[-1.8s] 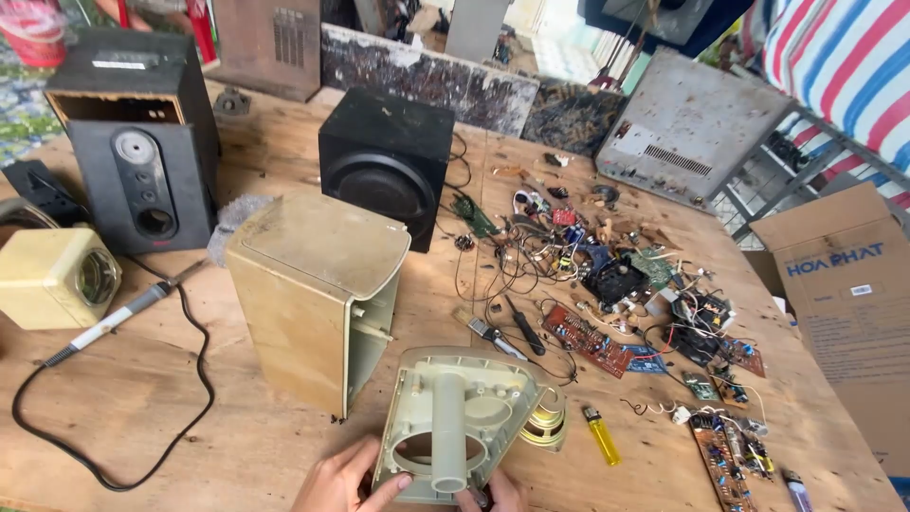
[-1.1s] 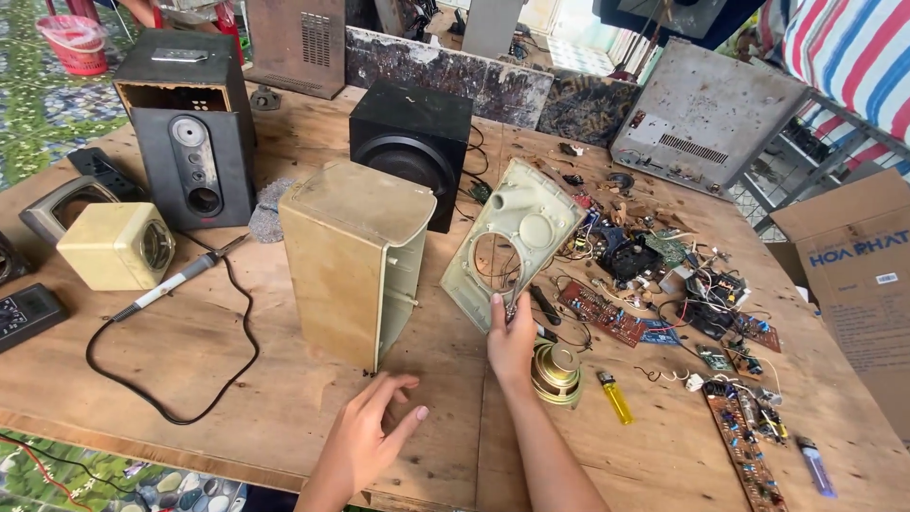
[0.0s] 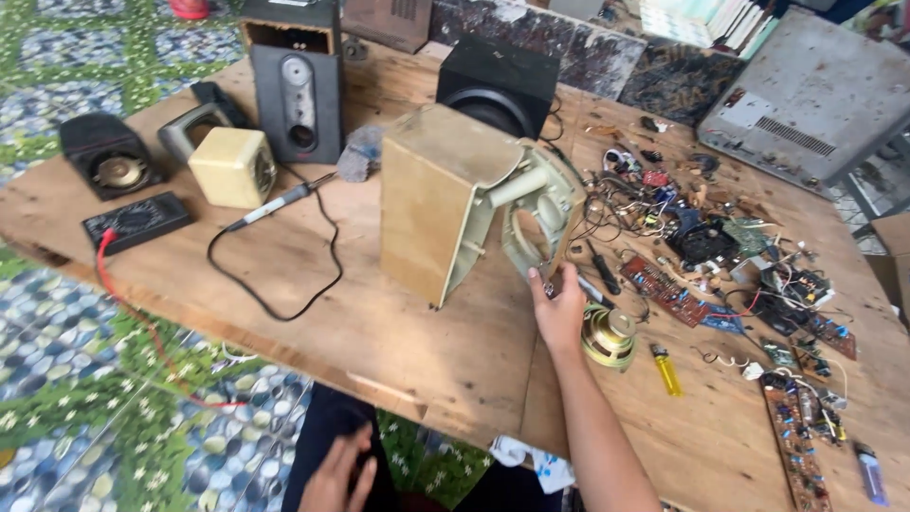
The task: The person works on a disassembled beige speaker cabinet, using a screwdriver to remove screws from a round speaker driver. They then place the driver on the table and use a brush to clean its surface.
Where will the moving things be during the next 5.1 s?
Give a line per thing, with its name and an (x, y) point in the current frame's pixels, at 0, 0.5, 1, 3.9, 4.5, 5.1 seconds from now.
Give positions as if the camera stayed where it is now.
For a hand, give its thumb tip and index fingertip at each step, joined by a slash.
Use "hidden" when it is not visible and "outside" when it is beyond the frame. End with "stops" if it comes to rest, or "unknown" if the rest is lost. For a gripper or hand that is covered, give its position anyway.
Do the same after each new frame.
left hand: (377, 468)/(374, 428) (374, 387)/(355, 370) (376, 394)/(361, 366) unknown
right hand: (531, 273)/(545, 265) (538, 270)/(548, 262) (536, 271)/(547, 264) (548, 268)/(560, 252) stops

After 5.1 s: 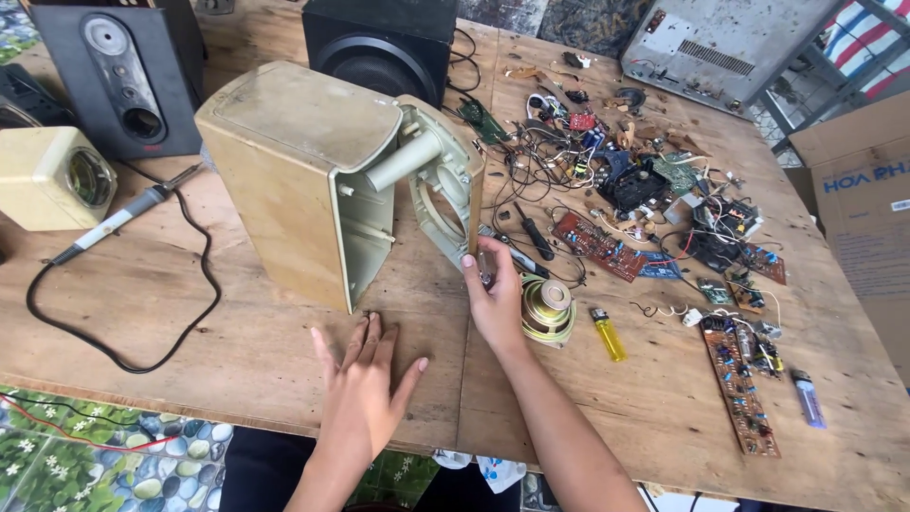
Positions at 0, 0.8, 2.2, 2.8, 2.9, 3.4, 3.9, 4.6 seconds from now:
beige plastic speaker front panel: (445, 185) (436, 182) (436, 182) (427, 183) (426, 184) (434, 188) (497, 135) (375, 71)
clear-handled screwdriver: (485, 272) (480, 276) (472, 277) (467, 276) (464, 276) (467, 274) (507, 225) (428, 143)
left hand: (426, 362)/(395, 328) (338, 336)/(359, 308) (406, 327)/(428, 320) (450, 322)/(447, 320) (434, 332)/(440, 319) (360, 280)/(218, 194) (356, 287)/(227, 209) (353, 289)/(226, 214)
right hand: (467, 258)/(474, 241) (458, 261)/(471, 237) (456, 263)/(464, 243) (447, 266)/(458, 245) (450, 265)/(457, 243) (461, 264)/(466, 240) (490, 210)/(495, 201) (410, 153)/(408, 139)

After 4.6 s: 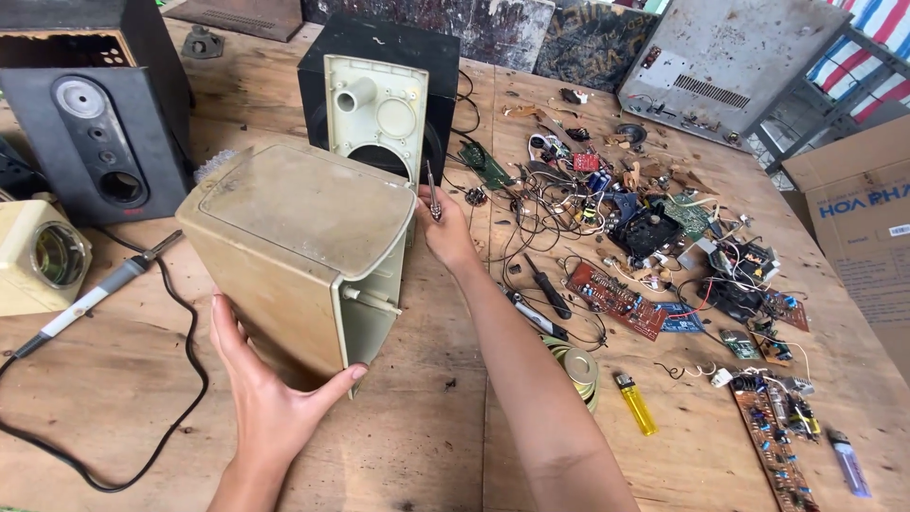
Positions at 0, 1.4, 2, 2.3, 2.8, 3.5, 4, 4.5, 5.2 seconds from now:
round brass-colored speaker driver: (576, 374) (576, 374) (561, 392) (539, 333) (482, 319) (482, 327) (471, 317) (451, 301) (479, 325)
clear-handled screwdriver: (432, 193) (675, 290) (611, 286) (612, 290) (523, 329) (536, 341) (528, 340) (567, 318) (542, 340)
left hand: (359, 373)/(214, 301) (418, 405)/(369, 395) (573, 400)/(563, 349) (537, 340)/(515, 302) (447, 304)/(464, 288) (452, 295)/(477, 309) (445, 296)/(470, 306) (426, 280)/(444, 298) (453, 294)/(470, 317)
right hand: (413, 204)/(410, 189) (662, 313)/(662, 300) (609, 314)/(597, 300) (617, 316)/(615, 301) (537, 342)/(543, 330) (556, 348)/(562, 335) (531, 350)/(538, 338) (576, 332)/(576, 317) (553, 343)/(554, 333)

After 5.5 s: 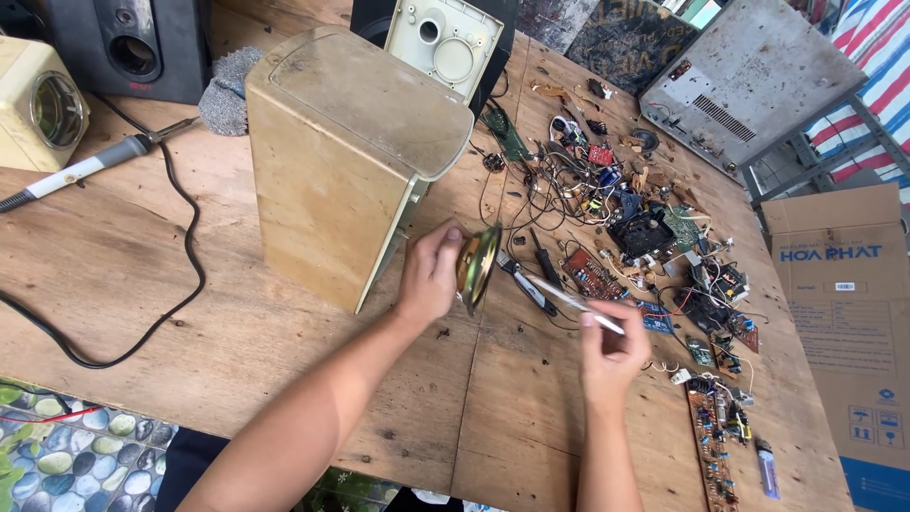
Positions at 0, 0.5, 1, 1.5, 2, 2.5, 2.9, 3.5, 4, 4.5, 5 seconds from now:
round brass-colored speaker driver: (479, 266) (491, 283) (489, 282) (485, 276) (488, 280) (479, 268) (481, 269) (483, 270) (468, 249) (513, 293) (493, 304)
clear-handled screwdriver: (577, 303) (545, 307) (539, 305) (533, 303) (534, 302) (511, 295) (516, 295) (515, 294) (562, 267) (610, 265) (610, 264)
left hand: (455, 234)/(472, 259) (474, 254)/(480, 277) (472, 250)/(477, 273) (471, 247)/(484, 266) (473, 247)/(486, 265) (465, 241)/(466, 264) (470, 241)/(469, 266) (468, 236)/(469, 263) (437, 225)/(457, 249) (513, 283)/(507, 265) (516, 297)/(497, 275)
right hand: (582, 311)/(585, 303) (547, 310)/(554, 298) (548, 308)/(549, 294) (547, 309)/(549, 306) (551, 306)/(550, 314) (517, 305)/(513, 310) (522, 307)/(517, 310) (535, 302)/(520, 315) (584, 296)/(562, 295) (589, 295)/(584, 282) (589, 295)/(585, 282)

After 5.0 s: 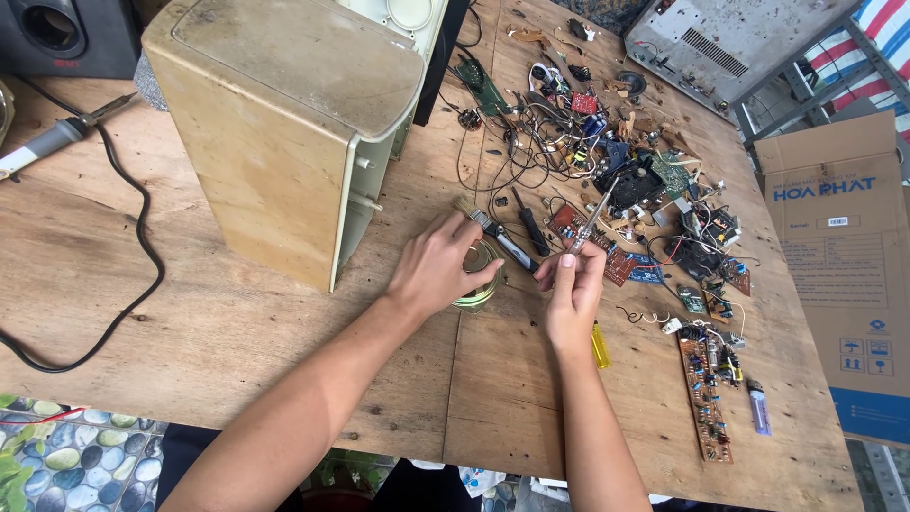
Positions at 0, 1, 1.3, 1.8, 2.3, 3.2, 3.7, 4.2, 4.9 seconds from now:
round brass-colored speaker driver: (472, 274) (462, 287) stops
clear-handled screwdriver: (591, 223) (585, 221) (548, 238) (515, 258) (539, 259) (546, 286) (514, 307) (532, 292) (510, 298)
left hand: (496, 265)/(474, 244) (486, 297)/(456, 263) (485, 294)/(459, 260) (500, 271)/(467, 257) (497, 257)/(468, 261) stops
right hand: (571, 257)/(566, 244) (567, 256)/(564, 243) (530, 262)/(536, 260) (508, 279)/(507, 277) (519, 265)/(513, 262) (534, 310)/(527, 295) (512, 338)/(507, 328) (522, 322)/(523, 310) (486, 321)/(487, 314)

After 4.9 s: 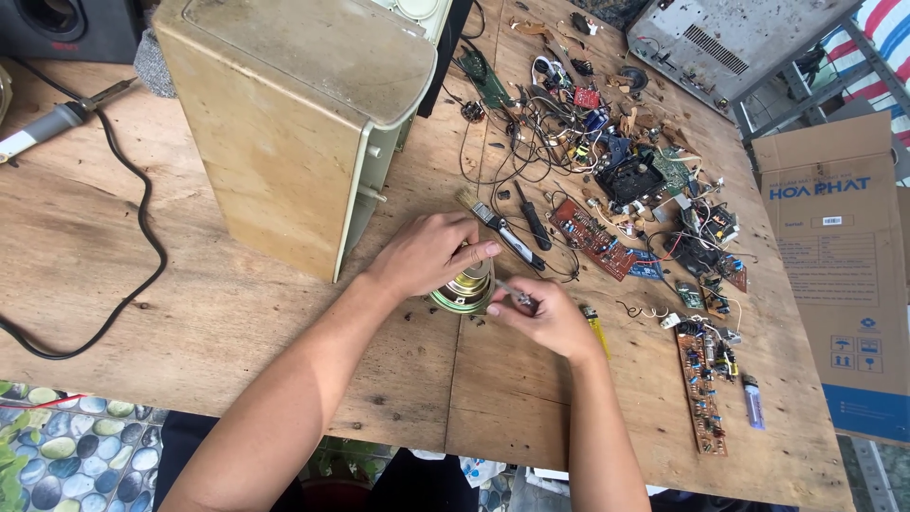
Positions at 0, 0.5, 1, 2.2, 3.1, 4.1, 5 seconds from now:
clear-handled screwdriver: (515, 293) (483, 309) (464, 321) (426, 343) (447, 330) (513, 296) (511, 313)
left hand: (499, 246)/(471, 258) (488, 236)/(470, 253) (489, 238)/(466, 252) (491, 237)/(467, 248) (492, 237)/(467, 250) (487, 234)/(467, 249) (499, 272)/(474, 249)
right hand: (490, 316)/(492, 309) (471, 321)/(466, 313) (451, 331)/(444, 321) (422, 337)/(407, 325) (441, 322)/(437, 314) (494, 290)/(489, 276) (485, 318)/(484, 309)

